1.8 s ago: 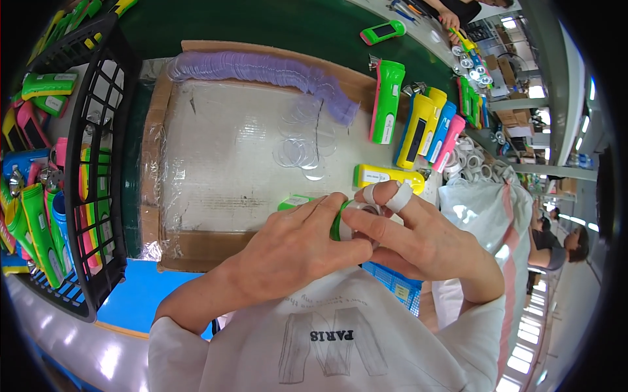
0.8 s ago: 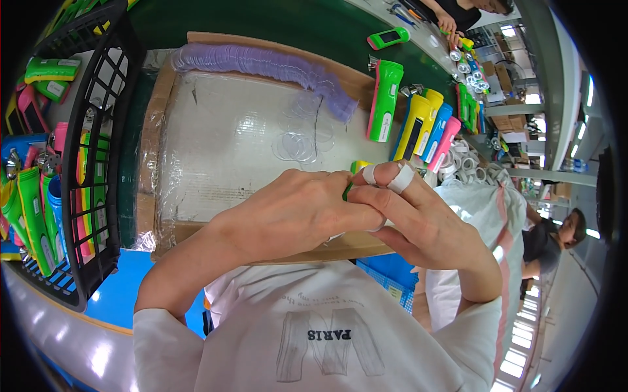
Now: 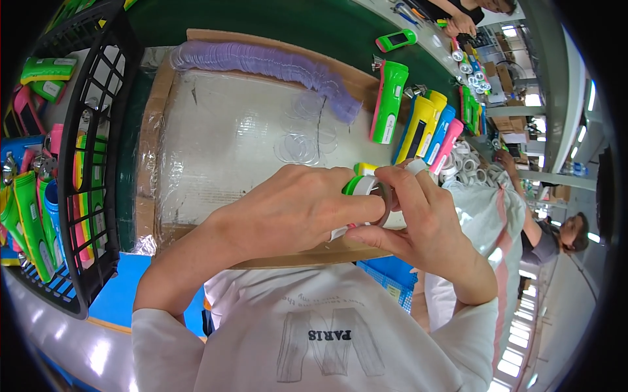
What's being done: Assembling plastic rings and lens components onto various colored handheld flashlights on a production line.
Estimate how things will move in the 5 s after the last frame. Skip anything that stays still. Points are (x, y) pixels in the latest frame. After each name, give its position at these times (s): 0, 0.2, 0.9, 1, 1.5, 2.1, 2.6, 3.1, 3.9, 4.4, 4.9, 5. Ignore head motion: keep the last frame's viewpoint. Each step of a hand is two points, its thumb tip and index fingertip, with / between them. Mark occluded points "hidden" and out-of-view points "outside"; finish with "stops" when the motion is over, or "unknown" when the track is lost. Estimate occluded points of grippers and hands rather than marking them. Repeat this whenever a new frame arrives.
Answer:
green and pink flashlight: (348, 191) (347, 190) (339, 209) (327, 211) (325, 211) (322, 213) (326, 209) (326, 194) (370, 80) (432, 76) stops
white plastic ring: (373, 201) (371, 203) (363, 214) (365, 219) (364, 220) (360, 222) (361, 215) (356, 145) (385, 59) (431, 55) stops
left hand: (329, 223)/(355, 214) (339, 223)/(354, 215) (349, 240)/(355, 232) (346, 241)/(353, 233) (344, 245)/(354, 240) (347, 248)/(357, 242) (347, 237)/(364, 227) (350, 195)/(346, 177) (377, 54)/(357, 73) (330, 126)/(350, 119) (350, 112)/(367, 108) (371, 118)/(377, 115)
right hand: (354, 236)/(378, 174) (367, 235)/(369, 170) (357, 247)/(369, 188) (360, 251)/(370, 190) (362, 254)/(368, 201) (370, 256)/(376, 205) (359, 243)/(376, 195) (368, 156)/(365, 138) (403, 173)/(401, 166) (403, 176)/(400, 159) (382, 183)/(388, 165) (394, 167)/(390, 151)

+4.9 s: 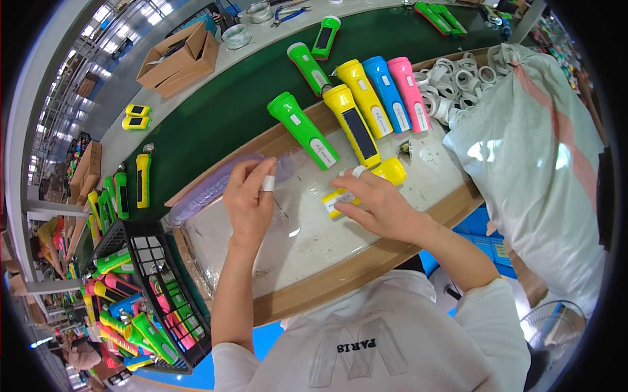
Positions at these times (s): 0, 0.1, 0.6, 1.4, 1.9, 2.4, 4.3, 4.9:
green and pink flashlight: (302, 130) (302, 130) (297, 126) (306, 260) (319, 265) (329, 269) (321, 258) (323, 255)
clear plastic lens: hidden (285, 198) (359, 201) (296, 286) (325, 262) (330, 265) (324, 255) (332, 251)
left hand: (272, 177)/(278, 164) (279, 174)/(283, 165) (302, 112)/(258, 88) (330, 259)/(298, 222) (345, 281)/(307, 244) (353, 274)/(318, 246) (342, 267)/(312, 238) (326, 267)/(306, 233)
right hand: (339, 208)/(336, 187) (327, 195)/(322, 179) (361, 181)/(347, 187) (298, 275)/(293, 273) (327, 249)/(318, 244) (328, 258)/(324, 243) (436, 127)/(441, 122) (337, 288)/(327, 248)

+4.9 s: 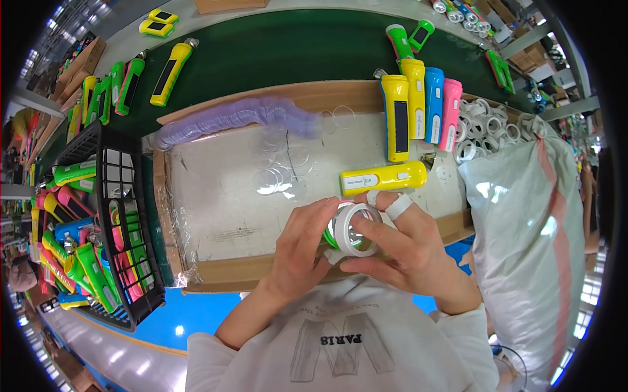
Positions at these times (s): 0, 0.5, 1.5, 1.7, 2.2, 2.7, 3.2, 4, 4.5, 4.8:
green and pink flashlight: (339, 230) (328, 250) (314, 245) (316, 246) (327, 235) (359, 189) (314, 64) (327, 51) stops
clear plastic lens: (348, 228) (352, 246) (369, 252) hidden hidden hidden hidden hidden hidden hidden
white plastic ring: (357, 229) (341, 253) (353, 253) (349, 256) (350, 231) (354, 107) (350, 43) (359, 43) stops
white plastic ring: hidden hidden hidden hidden hidden hidden (472, 147) (430, 161) (364, 196) (403, 219)
clear plastic lens: (343, 117) (343, 117) (343, 117) (343, 117) (343, 117) (343, 117) (343, 117) (332, 155) (322, 189) (401, 214)
left hand: (328, 244)/(336, 201) (343, 262)/(359, 249) (359, 271)/(366, 265) (361, 271)/(370, 264) (359, 245)/(375, 230) (367, 200)/(346, 181) (320, 63)/(310, 60) (328, 116)/(344, 108) (324, 172)/(334, 160) (393, 199)/(400, 187)
right hand: (349, 270)/(358, 223) (337, 279)/(356, 238) (376, 283)/(364, 241) (376, 275)/(364, 227) (359, 244)/(366, 214) (347, 155)/(357, 152) (456, 155)/(462, 149) (424, 180)/(436, 159) (368, 207)/(367, 180) (412, 207)/(394, 197)

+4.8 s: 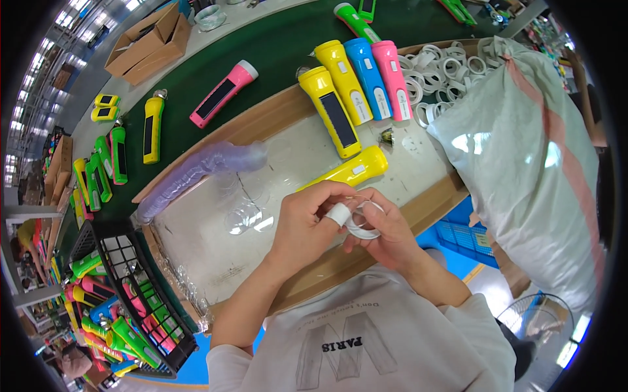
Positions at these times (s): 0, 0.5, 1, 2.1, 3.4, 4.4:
yellow and green flashlight: (345, 173) (334, 184) (297, 241) (275, 255) (276, 246) (275, 244)
white plastic ring: (365, 220) (424, 186) (364, 208) (318, 235) (281, 218) (283, 235)
clear plastic lens: (361, 216) (423, 182) (359, 213) (315, 239) (280, 229) (285, 233)
silver flashlight reflector: (387, 137) (362, 160) (324, 194) (285, 249) (289, 228) (294, 228)
left hand: (347, 204)/(350, 188) (367, 183)/(386, 134) (332, 252)/(281, 188) (277, 234)/(282, 223) (308, 241)/(268, 218) (303, 252)/(257, 216)
right hand: (369, 205)/(349, 200) (417, 170)/(410, 171) (352, 211)/(346, 207) (302, 236)/(302, 230) (265, 209)/(289, 205) (296, 269)/(297, 236)

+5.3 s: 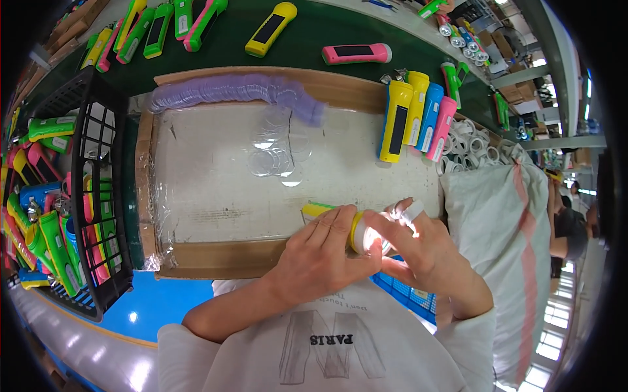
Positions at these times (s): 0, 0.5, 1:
right hand: (376, 263)/(365, 222) (379, 262)/(372, 213) (383, 258)/(385, 209)

